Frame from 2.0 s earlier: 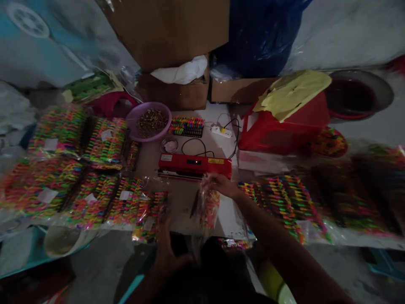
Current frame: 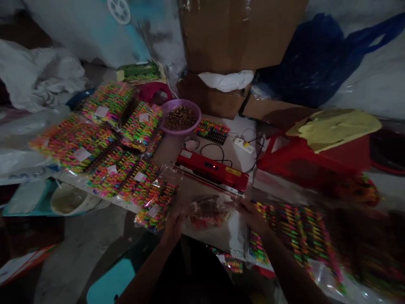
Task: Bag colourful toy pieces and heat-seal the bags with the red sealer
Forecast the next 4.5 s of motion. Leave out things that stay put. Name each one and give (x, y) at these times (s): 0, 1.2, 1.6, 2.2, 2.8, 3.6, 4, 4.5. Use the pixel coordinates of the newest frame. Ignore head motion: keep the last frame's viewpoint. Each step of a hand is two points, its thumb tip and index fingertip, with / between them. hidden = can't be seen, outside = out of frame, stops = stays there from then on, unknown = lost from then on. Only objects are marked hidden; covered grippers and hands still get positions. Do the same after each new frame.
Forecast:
clear bag of colourful toy pieces: (208, 213) (201, 207) stops
left hand: (183, 212)/(188, 211) (188, 171)/(189, 172) (195, 171)/(193, 168) (195, 169)/(192, 169) unknown
right hand: (233, 204)/(234, 209) (238, 193)/(236, 194) unknown

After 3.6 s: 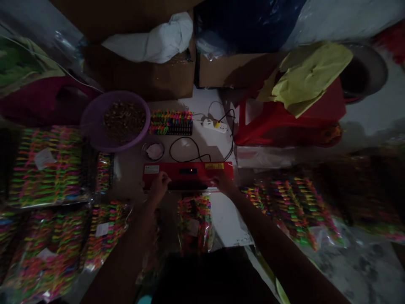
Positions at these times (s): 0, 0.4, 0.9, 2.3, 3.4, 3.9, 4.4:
clear bag of colourful toy pieces: (194, 223) (194, 223) (194, 223) hidden (254, 282) (243, 260) (238, 245)
left hand: (168, 178)/(168, 177) (171, 181)/(175, 177) (174, 181)/(174, 172) unknown

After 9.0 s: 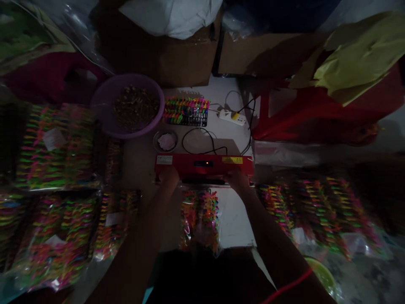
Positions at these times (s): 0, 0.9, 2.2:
left hand: (174, 176)/(174, 176) (181, 171)/(178, 174) (182, 169)/(182, 170)
right hand: (224, 177)/(225, 178) (227, 176)/(221, 170) (225, 176)/(222, 175)

